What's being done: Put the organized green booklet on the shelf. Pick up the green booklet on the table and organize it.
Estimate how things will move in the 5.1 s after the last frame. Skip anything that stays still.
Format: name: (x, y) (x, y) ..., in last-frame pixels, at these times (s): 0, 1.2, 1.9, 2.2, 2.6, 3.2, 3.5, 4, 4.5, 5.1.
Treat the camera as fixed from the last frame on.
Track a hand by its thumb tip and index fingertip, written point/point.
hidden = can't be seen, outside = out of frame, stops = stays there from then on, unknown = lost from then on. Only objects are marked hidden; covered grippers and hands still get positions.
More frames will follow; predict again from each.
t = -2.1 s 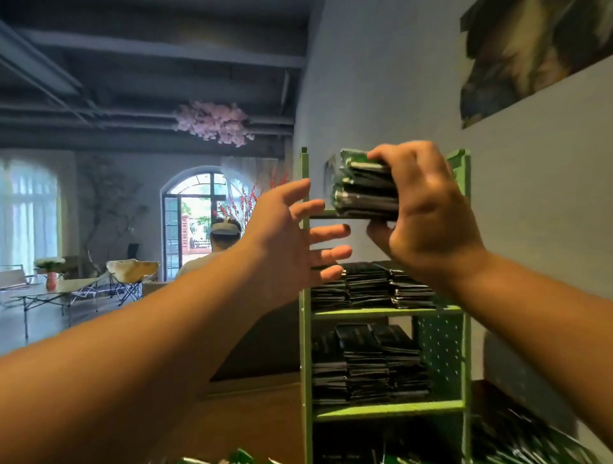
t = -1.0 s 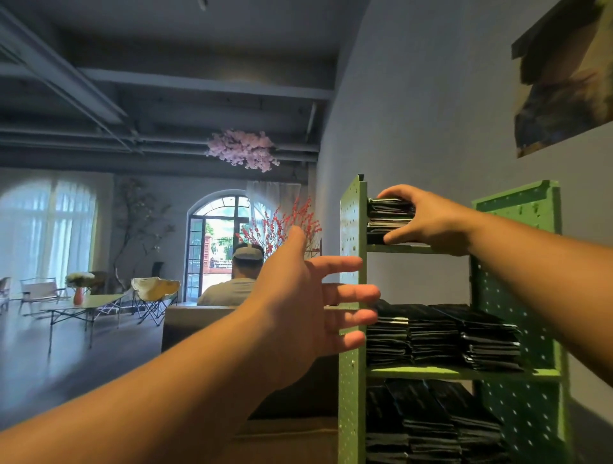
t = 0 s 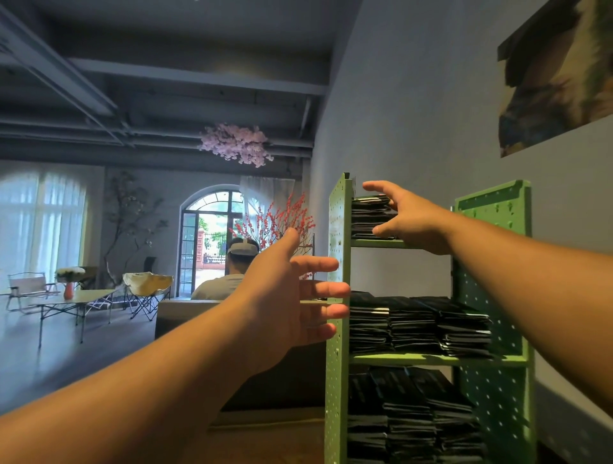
left hand: (297, 231)/(341, 274) outside outside outside outside outside outside outside outside outside
right hand: (374, 231)/(364, 184) outside outside outside outside outside outside outside outside outside

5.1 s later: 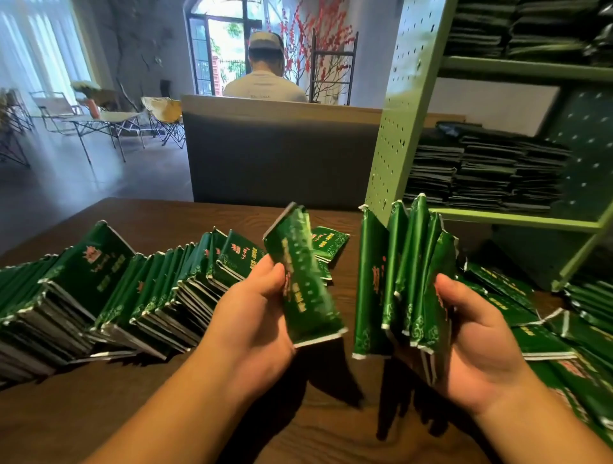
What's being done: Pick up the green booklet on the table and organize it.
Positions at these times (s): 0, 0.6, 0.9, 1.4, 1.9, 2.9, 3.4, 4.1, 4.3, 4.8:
stack of green booklets: (397, 282) (366, 296) (362, 287) (370, 286) (355, 292) (358, 287) (356, 302) (346, 300) (342, 295) (339, 297)
left hand: (306, 263)/(310, 252) (356, 307)/(358, 284) (332, 297)/(335, 266) (334, 269)/(325, 243) (336, 279)/(337, 260) (335, 296)/(326, 256) (343, 296)/(328, 260) (342, 305)/(326, 261) (343, 303)/(325, 255) (384, 337)/(339, 258)
right hand: (457, 298)/(391, 273) (399, 312)/(364, 283) (393, 293)/(378, 275) (393, 314)/(382, 293) (404, 327)/(363, 285) (375, 301)/(381, 298) (411, 325)/(369, 285) (381, 301)/(383, 279) (389, 293)/(397, 285) (366, 316)/(357, 272)

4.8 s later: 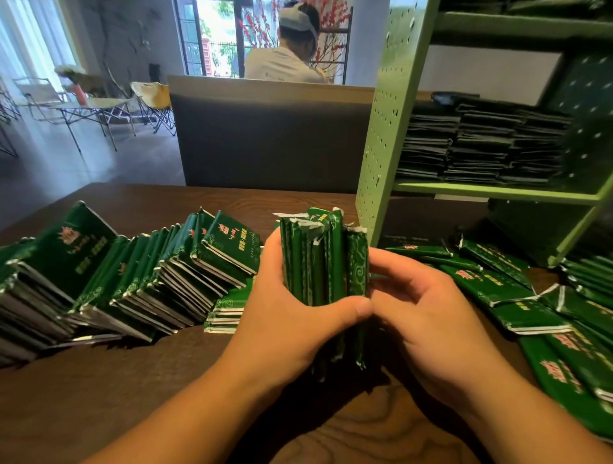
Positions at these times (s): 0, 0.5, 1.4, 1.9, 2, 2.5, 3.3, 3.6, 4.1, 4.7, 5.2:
stack of green booklets: (324, 273) (308, 273) (315, 278) (327, 274) (329, 274) (332, 276) (350, 293) (364, 276) (357, 295) (356, 282) (382, 274)
left hand: (372, 313)/(327, 235) (326, 281)/(306, 247) (339, 276)/(315, 239) (336, 280)/(307, 240) (333, 284)/(307, 237) (336, 287)/(309, 242) (372, 320)/(353, 246) (342, 300)/(336, 216) (349, 337)/(332, 221) (352, 330)/(317, 215) (379, 294)/(360, 232)
right hand: (355, 294)/(345, 248) (386, 300)/(380, 257) (361, 280)/(359, 259) (385, 273)/(392, 233) (385, 269)/(394, 228) (393, 267)/(397, 234) (410, 332)/(374, 273) (382, 310)/(375, 237) (351, 346)/(355, 244) (348, 342)/(353, 242) (365, 322)/(371, 249)

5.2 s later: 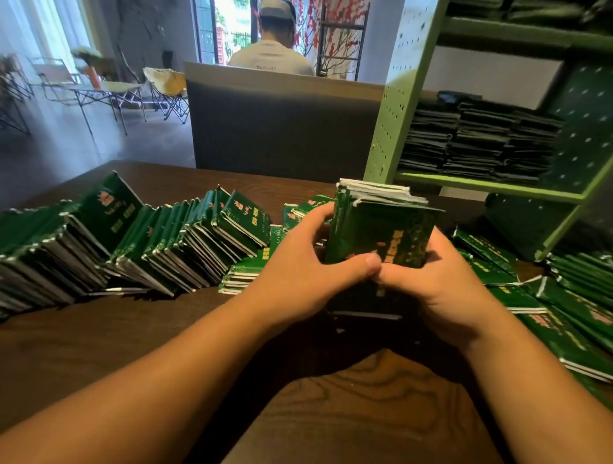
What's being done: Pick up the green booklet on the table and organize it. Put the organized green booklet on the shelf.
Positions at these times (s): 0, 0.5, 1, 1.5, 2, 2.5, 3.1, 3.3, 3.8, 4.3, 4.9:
stack of green booklets: (378, 244) (517, 89) outside outside outside outside outside outside stops
left hand: (374, 259)/(362, 208) (496, 88)/(467, 115) outside unknown
right hand: (361, 284)/(371, 225) (491, 199)/outside unknown

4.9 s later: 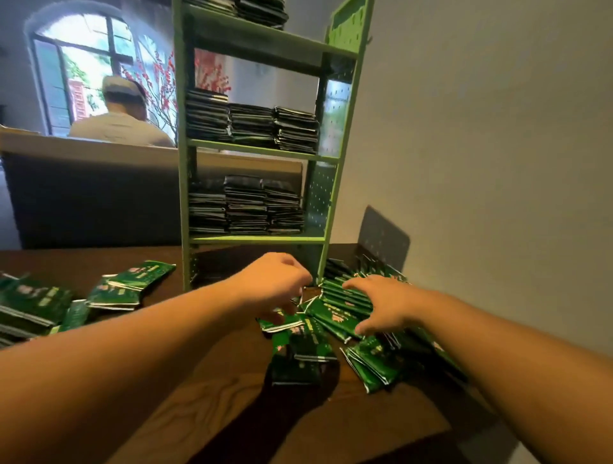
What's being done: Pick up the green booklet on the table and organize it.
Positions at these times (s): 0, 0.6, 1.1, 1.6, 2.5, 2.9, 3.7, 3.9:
bunch of green booklets: (345, 304) (332, 307) (331, 290) (294, 270) (114, 298) (135, 315) (141, 300) (149, 308)
left hand: (309, 281)/(311, 283) (308, 363)/(300, 351) (293, 350)/(300, 321) (210, 312)/(202, 276) (103, 297)/(112, 282) (101, 286)/(121, 290) (77, 286)/(92, 273) (98, 289)/(98, 271)
right hand: (353, 332)/(342, 280) (342, 329)/(319, 287) (346, 299)/(337, 282) (301, 278)/(301, 254) (80, 311)/(93, 268) (96, 316)/(123, 281) (124, 278)/(118, 278) (106, 289)/(98, 293)

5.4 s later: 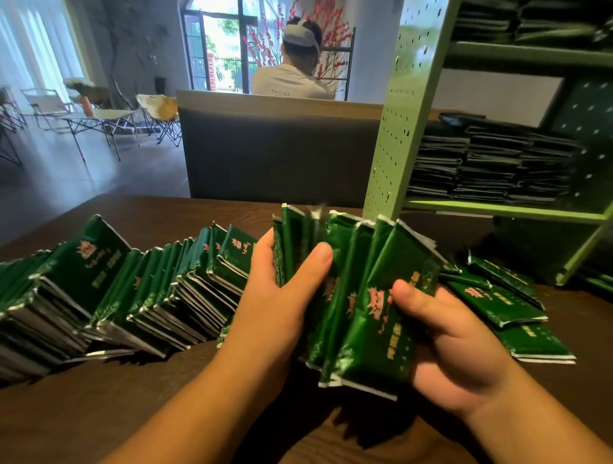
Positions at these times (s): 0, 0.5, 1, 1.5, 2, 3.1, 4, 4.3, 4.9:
bunch of green booklets: (354, 297) (355, 289) (359, 294) (353, 293) (350, 281) (356, 279) (356, 281) (354, 285) (355, 273)
left hand: (342, 247)/(315, 227) (322, 249)/(323, 249) (363, 297)/(344, 260) (369, 304)/(338, 255) (337, 281)/(315, 243) (329, 283)/(322, 251) (318, 274)/(336, 253) (332, 271)/(331, 248) (322, 265)/(295, 233)
right hand: (407, 319)/(359, 266) (430, 286)/(362, 265) (407, 287)/(358, 261) (391, 275)/(363, 258) (403, 264)/(373, 254) (422, 263)/(380, 251) (426, 252)/(398, 251) (401, 268)/(373, 257) (405, 262)/(398, 252)

